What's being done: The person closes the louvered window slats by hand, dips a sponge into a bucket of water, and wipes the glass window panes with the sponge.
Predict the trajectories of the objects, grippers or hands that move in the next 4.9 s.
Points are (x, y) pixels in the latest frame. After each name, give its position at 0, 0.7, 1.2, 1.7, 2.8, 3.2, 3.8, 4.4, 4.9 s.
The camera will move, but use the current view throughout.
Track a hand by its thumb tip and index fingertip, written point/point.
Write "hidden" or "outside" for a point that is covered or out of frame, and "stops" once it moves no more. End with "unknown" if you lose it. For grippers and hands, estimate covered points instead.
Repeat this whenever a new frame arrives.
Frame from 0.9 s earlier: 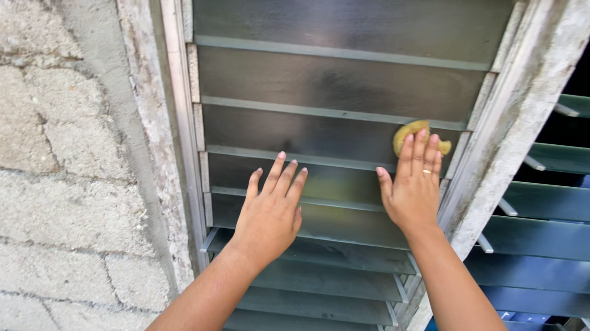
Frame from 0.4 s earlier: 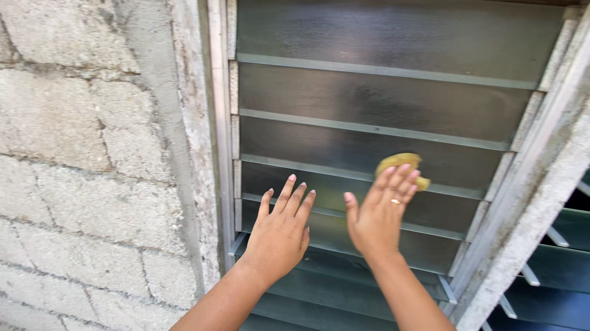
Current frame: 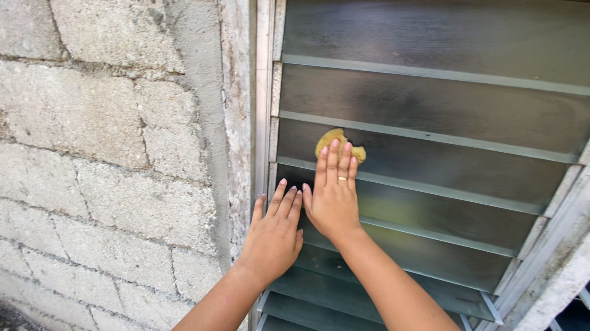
yellow sponge: (337, 147) (303, 183) (433, 213) (511, 250) (303, 231) (430, 256) (489, 291) (471, 302) outside
left hand: (299, 231)/(297, 191) (298, 245)/(294, 207) (412, 273)/(418, 233) (418, 299)/(440, 258) (315, 312)/(305, 271) outside/(369, 291) outside/(393, 309) outside/(387, 316) outside
right hand: (303, 185)/(327, 147) (299, 220)/(297, 186) (412, 252)/(425, 213) (453, 267)/(503, 246) (308, 275)/(296, 238) (404, 301)/(414, 257) (437, 315)/(470, 285) (453, 312)/(480, 284) outside

